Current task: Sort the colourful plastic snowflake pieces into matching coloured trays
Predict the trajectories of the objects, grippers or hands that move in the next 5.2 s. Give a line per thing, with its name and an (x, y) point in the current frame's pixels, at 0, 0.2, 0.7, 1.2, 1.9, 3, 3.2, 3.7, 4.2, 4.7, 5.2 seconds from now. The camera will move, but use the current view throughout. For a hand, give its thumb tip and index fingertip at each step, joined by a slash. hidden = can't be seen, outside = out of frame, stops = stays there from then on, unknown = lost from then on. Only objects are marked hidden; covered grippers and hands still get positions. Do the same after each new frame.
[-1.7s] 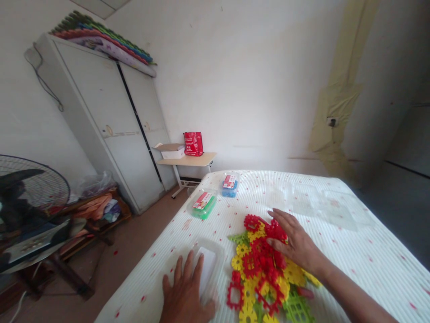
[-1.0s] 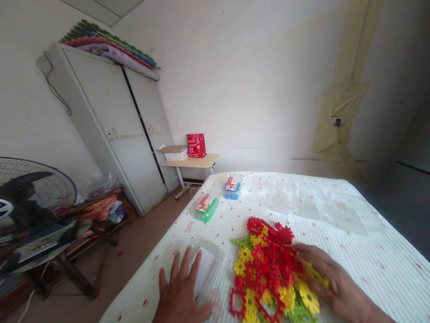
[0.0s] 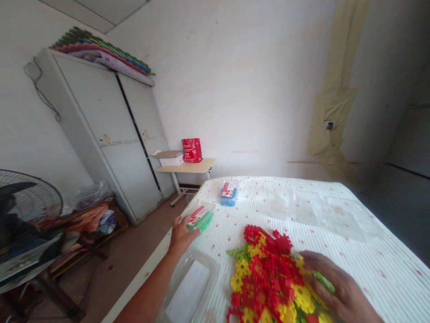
clear plastic box for green pieces: (202, 230) (202, 232) (260, 280) (261, 252) (252, 254) (256, 255) (260, 255) (266, 252) (260, 246) (263, 250) (250, 237)
clear labelled lid of green-piece box: (199, 221) (198, 223) (259, 255) (269, 240) (262, 247) (289, 233) (287, 236) (289, 236) (289, 236) (293, 237) (284, 243)
right hand: (310, 280)/(300, 268) (306, 273)/(296, 259) (304, 300)/(289, 275) (294, 289)/(292, 279) (290, 295)/(285, 299) (307, 265)/(316, 278) (305, 267)/(316, 279) (307, 266)/(315, 275) (308, 265)/(317, 276) (311, 264)/(318, 276) (304, 276)/(300, 271)

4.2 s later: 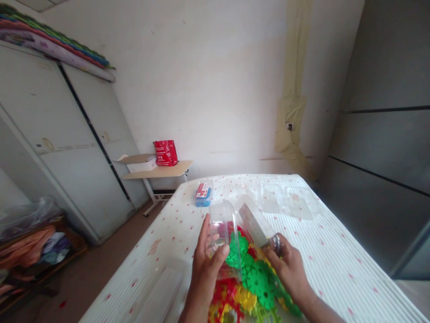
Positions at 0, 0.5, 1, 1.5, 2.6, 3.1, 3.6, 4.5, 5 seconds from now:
clear plastic box for green pieces: (225, 239) (226, 242) (219, 232) (220, 246) (222, 198) (222, 198) (225, 199) (222, 202) (222, 202)
clear labelled lid of green-piece box: (253, 225) (256, 226) (247, 233) (245, 235) (285, 205) (282, 207) (281, 209) (236, 239) (151, 264)
left hand: (224, 242)/(208, 219) (231, 246)/(209, 215) (199, 231)/(209, 221) (196, 236)/(203, 228) (215, 202)/(214, 200) (215, 199)/(215, 200) (219, 199)/(218, 200) (217, 225)/(221, 215) (129, 282)/(126, 264)
right hand: (267, 247)/(273, 255) (268, 246)/(273, 255) (262, 258)/(259, 254) (258, 265)/(256, 263) (296, 231)/(298, 228) (293, 232)/(295, 228) (290, 235)/(293, 230) (260, 248)/(263, 258) unknown

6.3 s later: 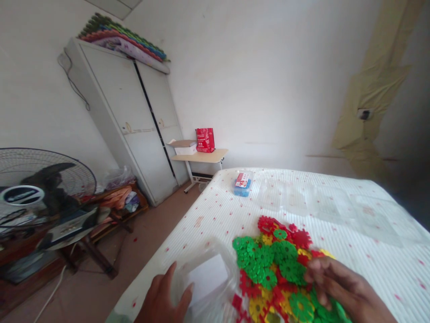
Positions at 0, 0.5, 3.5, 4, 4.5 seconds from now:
clear plastic box for blue pieces: (243, 187) (243, 187) (251, 199) (309, 290) (294, 259)
clear labelled lid of green-piece box: (206, 278) (208, 276) (217, 244) stops
clear labelled lid of blue-piece box: (242, 179) (242, 179) (244, 188) (307, 270) (300, 238)
stack of clear labelled lids: (210, 294) (211, 293) (219, 249) stops
left hand: (183, 283)/(174, 264) outside/(199, 264) (238, 200)/(238, 188) (268, 299)/(293, 263) (256, 224)/(262, 212)

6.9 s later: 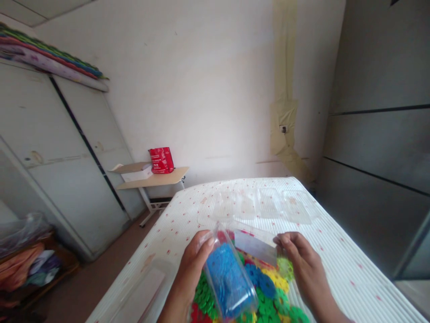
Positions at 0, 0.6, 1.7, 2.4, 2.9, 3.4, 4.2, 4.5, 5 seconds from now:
clear plastic box for blue pieces: (229, 276) (227, 274) (215, 271) (198, 237) (178, 196) (194, 212) (203, 209) stops
clear labelled lid of blue-piece box: (255, 247) (255, 245) (258, 241) (263, 240) (268, 237) (267, 238) (267, 240) (267, 240) (263, 243)
left hand: (213, 236)/(215, 233) (211, 234)/(210, 229) (212, 234)/(205, 220) (185, 220)/(183, 204) (181, 195)/(161, 189) (198, 213)/(182, 203) (204, 221)/(200, 217) (207, 220)/(202, 216) (205, 218)/(200, 208)
right hand: (284, 237)/(281, 245) (284, 236)/(281, 244) (285, 237)/(283, 243) (291, 234)/(288, 239) (295, 231)/(292, 236) (297, 233)/(294, 237) (295, 234)/(292, 238) (294, 235)/(292, 238) (290, 235)/(288, 239)

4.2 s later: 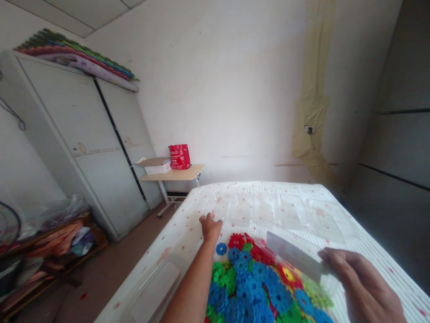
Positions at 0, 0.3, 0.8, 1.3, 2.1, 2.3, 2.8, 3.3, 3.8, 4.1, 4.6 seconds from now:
clear labelled lid of blue-piece box: (294, 257) (294, 257) (289, 259) (271, 302) (146, 293) (148, 293) (149, 295) (154, 292) stops
pile of colourful plastic snowflake pieces: (256, 286) (256, 286) (256, 286) (256, 286) (256, 286) (256, 286) (256, 286) (256, 286) (256, 286) (256, 286) (259, 312)
left hand: (219, 222)/(215, 217) (222, 221)/(217, 216) (220, 219)/(216, 208) (235, 284)/(235, 287) (116, 315)/(121, 295) (119, 318)/(117, 303) outside/(130, 287) outside/(148, 287) (158, 313)/(143, 283) outside/(205, 310) outside/(240, 309)
right hand: (335, 257)/(328, 260) (333, 258)/(326, 259) (326, 257)/(321, 260) (304, 263)/(303, 272) (290, 273)/(288, 280) (291, 273)/(289, 282) (291, 276)/(290, 285) (294, 272)/(291, 284) (296, 270)/(292, 273) outside/(309, 292) outside

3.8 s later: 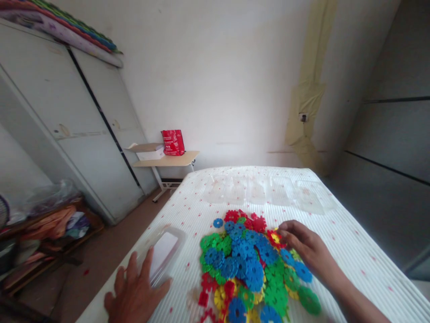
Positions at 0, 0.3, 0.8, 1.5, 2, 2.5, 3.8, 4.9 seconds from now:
pile of colourful plastic snowflake pieces: (250, 265) (250, 265) (250, 267) (251, 255) (249, 249) (248, 250) (260, 249) (261, 252)
left hand: (163, 274)/(147, 252) outside/(205, 268) outside/(235, 265) (252, 308)/(247, 264) (271, 319)/(260, 266) (261, 293)/(267, 253) (265, 245)/(261, 215) (252, 246)/(251, 226)
right hand: (283, 231)/(279, 235) (312, 316)/(292, 249) (285, 322)/(275, 277) (285, 291)/(274, 246) (261, 237)/(260, 230) (263, 239)/(256, 230) (282, 219)/(280, 206) (280, 217)/(275, 220)

